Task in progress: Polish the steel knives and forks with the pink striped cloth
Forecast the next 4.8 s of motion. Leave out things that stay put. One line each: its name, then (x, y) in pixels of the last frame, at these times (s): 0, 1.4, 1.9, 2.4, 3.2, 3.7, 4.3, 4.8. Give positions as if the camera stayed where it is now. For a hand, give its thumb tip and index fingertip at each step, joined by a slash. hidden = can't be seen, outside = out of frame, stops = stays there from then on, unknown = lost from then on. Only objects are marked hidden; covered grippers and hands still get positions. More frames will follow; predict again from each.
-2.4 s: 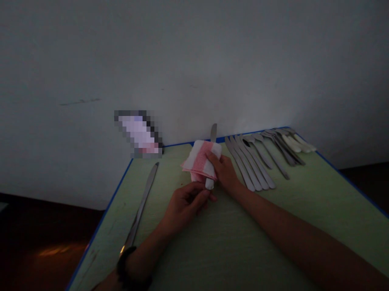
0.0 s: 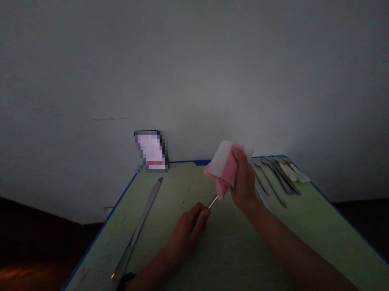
pink and white striped cloth: (226, 165) (198, 184) (212, 171) (207, 172) (194, 189) (224, 158) (214, 168) (206, 176)
pair of steel table knives: (224, 188) (208, 186) (215, 194) (214, 188) (207, 187) (227, 182) (226, 183) (221, 179)
left hand: (209, 210)/(206, 223) (202, 209)/(202, 225) (206, 212)/(206, 236) (205, 207)/(205, 229) unknown
right hand: (236, 151)/(227, 163) (206, 172)/(207, 188) (226, 161)/(221, 182) (218, 161)/(219, 181) (206, 181)/(199, 191) (235, 151)/(237, 174) (226, 160)/(233, 187) (218, 170)/(216, 185)

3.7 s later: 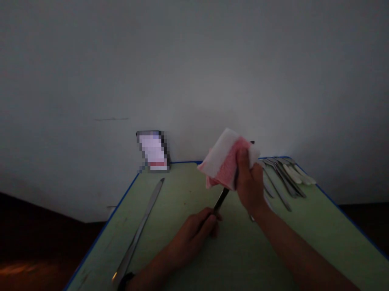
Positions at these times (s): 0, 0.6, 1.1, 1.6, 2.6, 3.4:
pink and white striped cloth: (227, 159) (217, 170) (209, 178) (205, 185) (206, 184) (209, 183)
pair of steel table knives: (230, 184) (229, 185) (224, 182) (219, 179) (214, 165) (226, 168)
left hand: (215, 217)/(221, 223) (218, 222)/(218, 222) (212, 221)/(211, 201) (211, 222)/(214, 202) (208, 209)/(205, 219) (213, 212)/(217, 217)
right hand: (239, 152)/(241, 176) (229, 162)/(237, 190) (221, 172)/(219, 187) (212, 180)/(209, 189) (212, 182)/(209, 175) (220, 176)/(213, 175)

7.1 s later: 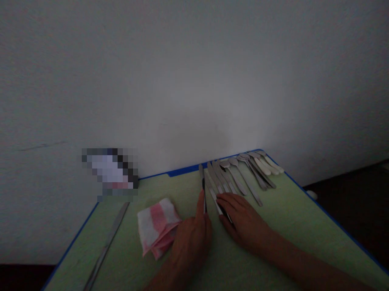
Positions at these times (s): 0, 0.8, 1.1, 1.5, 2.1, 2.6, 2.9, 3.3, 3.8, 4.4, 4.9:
pink and white striped cloth: (158, 227) (158, 227) (158, 227) (158, 227) (158, 227) (158, 227) (158, 227) (158, 227) (158, 227) (147, 228) (146, 228)
pair of steel table knives: (204, 192) (205, 195) (211, 196) (212, 195) (212, 195) (214, 195) (215, 193) (216, 196) (212, 191) (217, 199) (217, 199)
left hand: (204, 216)/(200, 194) (209, 216)/(207, 197) (214, 218)/(215, 199) (216, 220)/(214, 198) (215, 220)/(216, 198) (217, 215)/(216, 195) (223, 211)/(218, 189) (223, 211)/(216, 191) (203, 210)/(205, 195) (127, 179)/(106, 162) (130, 177)/(108, 160)
right hand: (222, 216)/(216, 200) (225, 227)/(213, 207) (223, 232)/(215, 206) (225, 227)/(216, 212) (223, 227)/(215, 211) (226, 222)/(219, 201) (227, 216)/(217, 197) (227, 216)/(217, 199) (209, 213)/(201, 198) (157, 227)/(155, 211) (158, 227)/(155, 211)

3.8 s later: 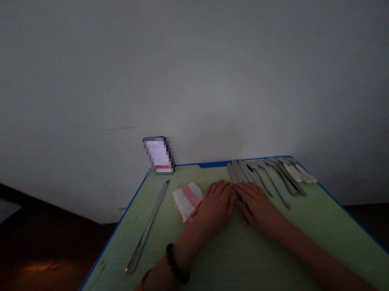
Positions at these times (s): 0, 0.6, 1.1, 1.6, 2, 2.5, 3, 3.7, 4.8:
pink and white striped cloth: (188, 201) (184, 204) (184, 204) (184, 204) (184, 204) (189, 200) (189, 194) (201, 186) (206, 180)
pair of steel table knives: (149, 226) (149, 226) (149, 226) (149, 226) (149, 226) (149, 226) (153, 218) (168, 211) (178, 199)
left hand: (234, 198)/(235, 187) (172, 162)/(160, 146) (173, 161)/(161, 144) (175, 159)/(161, 143) (174, 161)/(158, 146) (162, 184)/(159, 185) (159, 208)/(160, 208) (177, 199)/(175, 198) (181, 193)/(186, 200)
right hand: (238, 203)/(232, 189) (193, 205)/(190, 192) (194, 205)/(190, 192) (193, 205)/(190, 193) (194, 204)/(190, 192) (198, 203)/(189, 191) (198, 202)/(192, 189) (213, 178)/(210, 172) unknown

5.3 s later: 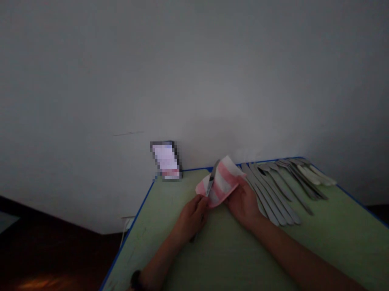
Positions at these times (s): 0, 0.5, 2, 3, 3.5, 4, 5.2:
pink and white striped cloth: (221, 182) (214, 194) (222, 180) (230, 186) (240, 189) (219, 190) (222, 186)
pair of steel table knives: (205, 200) (217, 213) (219, 206) (223, 211) (224, 211) (221, 214) (224, 210)
left hand: (207, 199)/(209, 209) (219, 215)/(217, 224) (221, 212)/(221, 216) (223, 225)/(221, 228) (222, 228)/(219, 231) (222, 223)/(219, 229) (222, 221)/(222, 227)
right hand: (240, 176)/(227, 174) (221, 188)/(217, 190) (230, 186)/(225, 180) (236, 174)/(226, 181) (240, 177)/(237, 191) (226, 183)/(221, 188) (231, 177)/(223, 180)

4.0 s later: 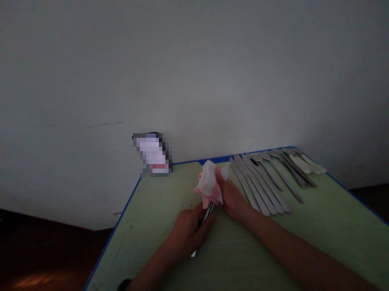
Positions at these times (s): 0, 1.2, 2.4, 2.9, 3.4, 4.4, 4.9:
pink and white striped cloth: (210, 184) (213, 179) (208, 181) (217, 176) (207, 185) stops
pair of steel table knives: (211, 209) (213, 204) (208, 205) (221, 203) (216, 195) (208, 198) (210, 196)
left hand: (213, 217)/(209, 223) (213, 215)/(212, 221) (211, 213)/(214, 214) (218, 260)/(220, 231) (210, 238)/(212, 230) (200, 203)/(207, 221) (207, 217)/(207, 221)
right hand: (216, 176)/(211, 182) (222, 170)/(214, 173) (221, 172)/(213, 187) (226, 167)/(214, 173) (219, 173)/(210, 184) (213, 180)/(211, 187) (215, 177)/(210, 190)

